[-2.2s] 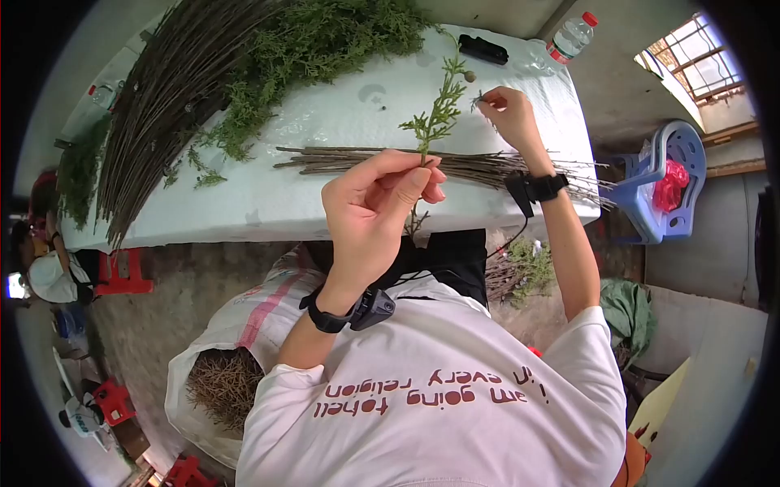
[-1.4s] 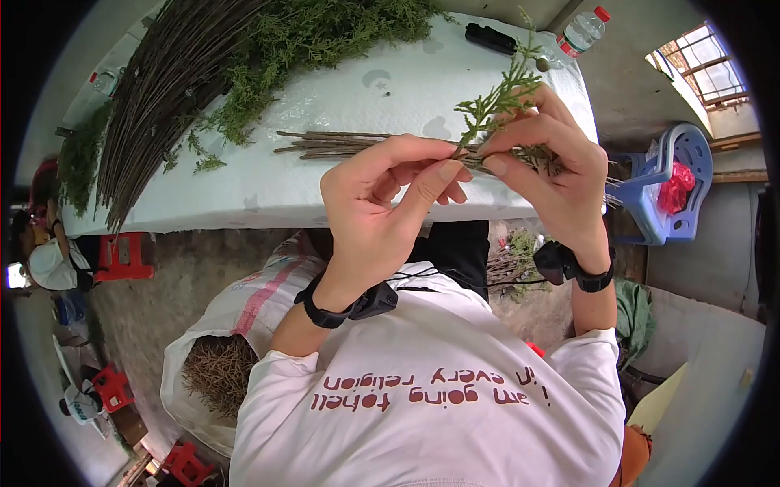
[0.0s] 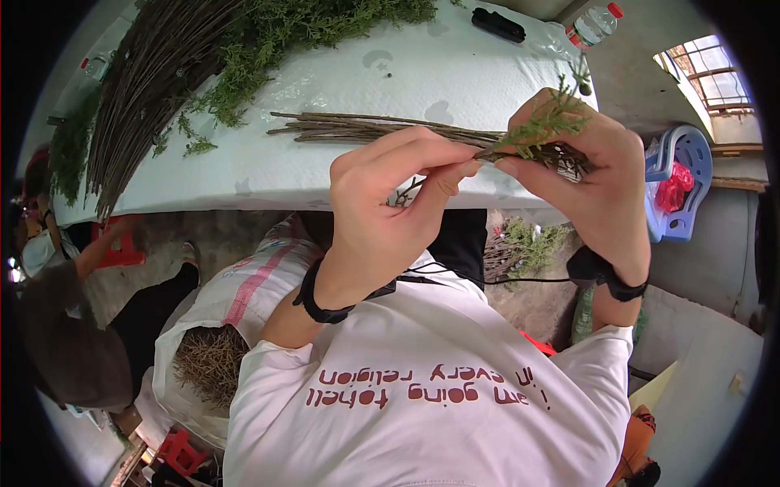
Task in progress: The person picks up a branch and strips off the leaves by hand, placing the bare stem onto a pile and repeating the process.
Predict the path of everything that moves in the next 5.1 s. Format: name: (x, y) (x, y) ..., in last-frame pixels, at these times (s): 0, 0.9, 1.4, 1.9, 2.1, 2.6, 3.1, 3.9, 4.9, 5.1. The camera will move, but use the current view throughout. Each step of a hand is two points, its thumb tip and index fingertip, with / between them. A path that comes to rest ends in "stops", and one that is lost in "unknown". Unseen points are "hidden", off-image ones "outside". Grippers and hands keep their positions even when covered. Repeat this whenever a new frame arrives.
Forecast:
forked brown branch with green tips: (456, 166) (455, 171) (451, 168) (448, 167) (448, 167) (447, 159) (316, 142) (254, 200) (388, 139) (401, 120)
small green sprig: (555, 156) (547, 147) (543, 144) (537, 141) (534, 141) (521, 132) hidden hidden hidden hidden
green sprig with berry: hidden hidden hidden hidden hidden hidden hidden outside (425, 178) (447, 174)
left hand: (456, 161)/(467, 148) (451, 160)/(470, 156) (447, 161)/(471, 154) (450, 157)/(466, 150) (450, 159)/(466, 153) (452, 153)/(461, 143) (259, 98)/(263, 63) (196, 158)/(204, 135) (353, 49)/(403, 40) (378, 66)/(390, 21)
right hand: (513, 158)/(519, 135) (518, 160)/(526, 152) (511, 161)/(516, 154) (507, 159)/(509, 150) (501, 158)/(501, 153) (491, 147)/(490, 138) (503, 94)/(501, 94) outside (396, 208)/(402, 155) (419, 172)/(415, 152)

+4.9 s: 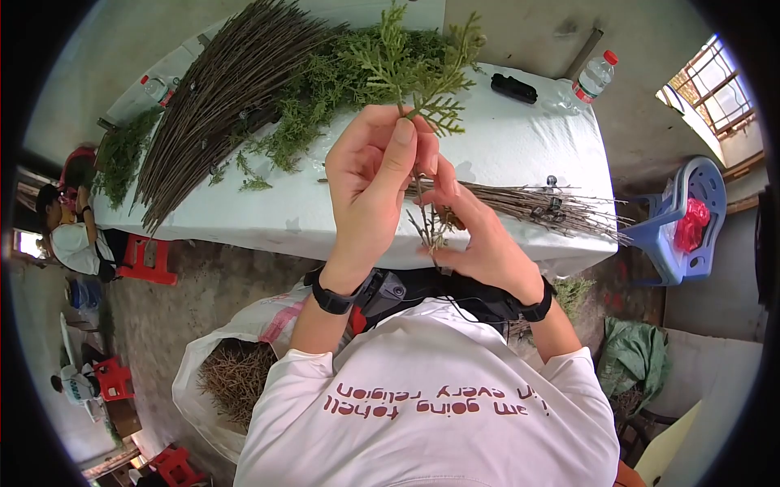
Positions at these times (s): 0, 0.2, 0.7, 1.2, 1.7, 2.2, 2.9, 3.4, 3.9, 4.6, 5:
forked brown branch with green tips: (418, 183) (428, 174) (467, 163) (447, 165) (460, 171) (459, 181) (448, 184) (456, 185) (374, 169) (341, 147) (391, 141)
green sprig with berry: (446, 219) (463, 217) (498, 195) (542, 180) (542, 173) (551, 170) (549, 174) (535, 181) (426, 138) (361, 132) (412, 117)
small green sprig: hidden hidden hidden hidden hidden hidden hidden hidden hidden (380, 87) (476, 119)
left hand: (399, 126)/(427, 120) (413, 137)/(420, 107) (459, 206)/(463, 188) (461, 196)/(466, 189) (474, 203)/(479, 195) (479, 209)/(485, 200) (478, 210)/(483, 203) (476, 206)/(481, 198) (410, 186)/(417, 178) (375, 172)/(392, 173) (412, 168)/(429, 169)
right hand: (424, 242)/(429, 202) (442, 216)/(439, 200) (470, 202)/(464, 179) (519, 168)/(499, 143) (514, 185)/(507, 161) (516, 174)/(512, 159) (512, 178)/(510, 162) (506, 182)/(503, 165) (433, 97)/(423, 85) (387, 85)/(394, 83) (481, 108)/(470, 101)

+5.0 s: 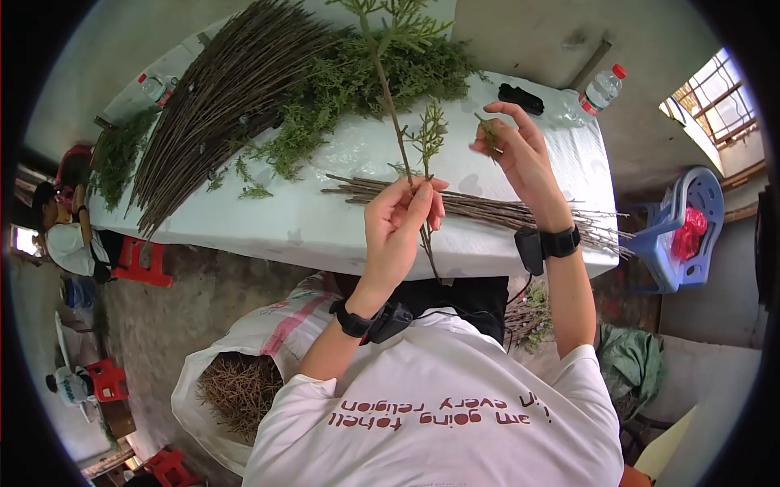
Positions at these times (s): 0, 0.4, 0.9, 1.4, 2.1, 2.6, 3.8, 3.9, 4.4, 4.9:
forked brown branch with green tips: (405, 158) (434, 159) (464, 169) (460, 181) (456, 175) (460, 176) (451, 180) (451, 181) (448, 184) (441, 181)
green sprig with berry: (428, 134) (464, 125) (513, 133) (537, 144) (545, 147) (552, 160) (551, 155) (550, 154) (547, 154) (542, 150)
small green sprig: (490, 135) (513, 168) (542, 177) (536, 185) (538, 182) (541, 183) (537, 179) (535, 179) (530, 180) (523, 180)
left hand: (427, 188)/(443, 188) (456, 178)/(469, 180) (484, 189)/(495, 190) (493, 196)/(503, 197) (493, 203)/(503, 201) (490, 206)/(498, 200) (487, 205)/(495, 202) unknown
right hand: (496, 124)/(483, 116) (506, 162)/(497, 148) (526, 176)/(518, 166) (524, 191)/(515, 178) (522, 191)/(514, 179) (526, 195)/(522, 181) (519, 191)/(510, 183) (519, 191)/(509, 184) (512, 192)/(505, 184) (505, 191)/(498, 181)

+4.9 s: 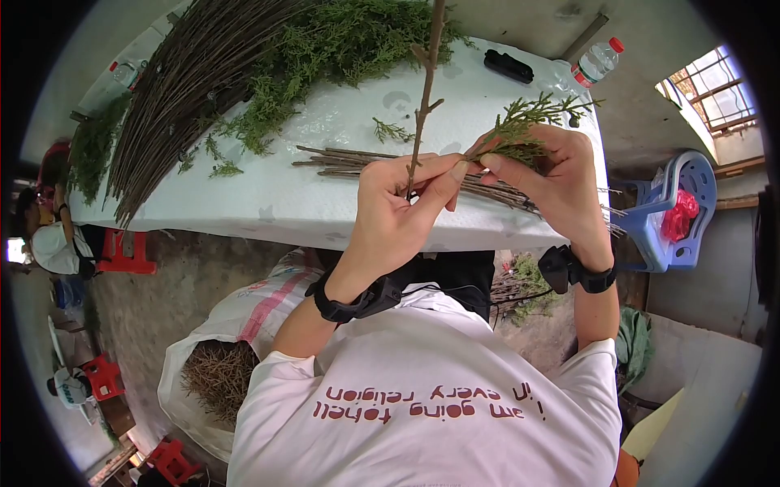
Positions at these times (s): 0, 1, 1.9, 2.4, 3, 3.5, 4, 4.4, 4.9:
forked brown branch with green tips: (416, 149) (229, 190) (443, 141) (512, 171) (479, 165) (462, 159) (468, 152) stops
small green sprig: (390, 130) (389, 132) (532, 108) (588, 178) (547, 139) (536, 151) (531, 127) (526, 118) (526, 119)
left hand: (461, 170)/(473, 166) (231, 106)/(288, 90) (450, 107)/(462, 104) (510, 98)/(500, 92) (481, 138)/(477, 113) (466, 126)/(461, 110) (470, 126)/(473, 115) (478, 128)/(483, 124) (476, 129)/(481, 125)
right hand: (490, 160)/(482, 149) (399, 123)/(406, 112) (523, 118)/(508, 102) (560, 180)/(563, 139) (538, 142)/(528, 118) (510, 150)/(513, 132) (508, 128)/(507, 113) (509, 117)/(505, 103) (506, 120)/(501, 106)

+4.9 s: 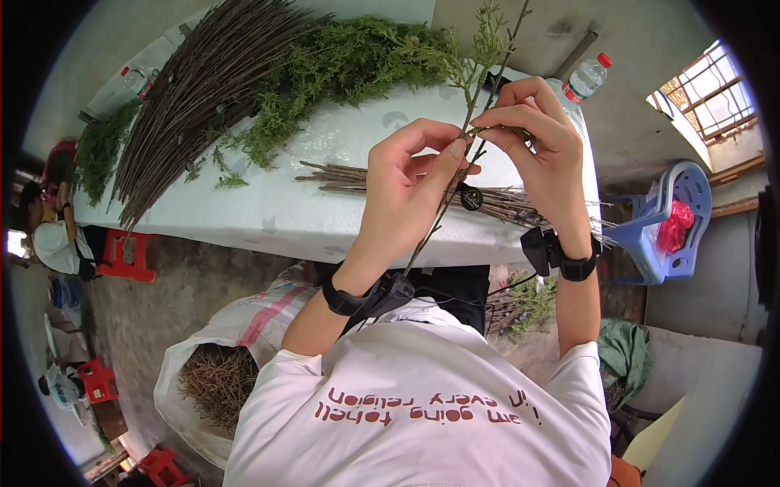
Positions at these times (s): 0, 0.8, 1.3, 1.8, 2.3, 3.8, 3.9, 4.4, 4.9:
forked brown branch with green tips: (459, 168) (458, 168) (454, 166) (454, 167) (456, 169) (451, 174) (451, 175) (445, 175) (442, 172)
small green sprig: (507, 134) (508, 134) (514, 133) (519, 146) (518, 140) (506, 126) (506, 127) (498, 131) (492, 134)
right hand: (490, 136)/(484, 123) (491, 136)/(485, 123) (502, 135)/(496, 117) (495, 151)/(500, 140) (503, 140)/(499, 125) (495, 129)/(536, 123) (494, 129)/(534, 124) (486, 133)/(513, 126) (482, 136)/(512, 132)

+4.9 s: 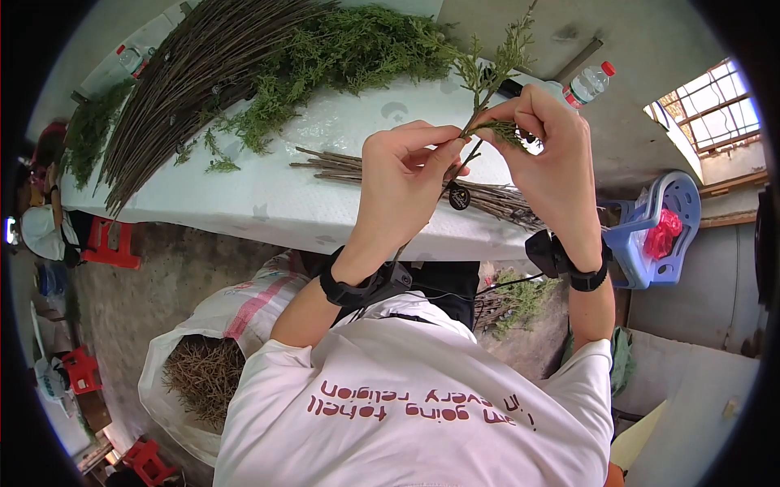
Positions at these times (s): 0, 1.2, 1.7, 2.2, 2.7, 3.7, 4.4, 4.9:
forked brown branch with green tips: (451, 166) (449, 164) (447, 165) (447, 165) (445, 165) (329, 152) (336, 144) (365, 143)
small green sprig: hidden hidden hidden hidden hidden (401, 61) (433, 95) (456, 104)
left hand: (459, 143)/(467, 135) (458, 144)/(465, 135) (455, 145)/(462, 136) (455, 145)/(460, 138) (450, 144)/(456, 137) (349, 135)/(322, 122) (366, 120)/(342, 113) (383, 114)/(364, 105)
right hand: (494, 133)/(526, 131) (489, 134)/(538, 137) (484, 134)/(536, 141) (484, 135)/(529, 139) (479, 134)/(523, 138) (405, 65)/(407, 49) (469, 73)/(444, 72) (453, 118)/(444, 93)

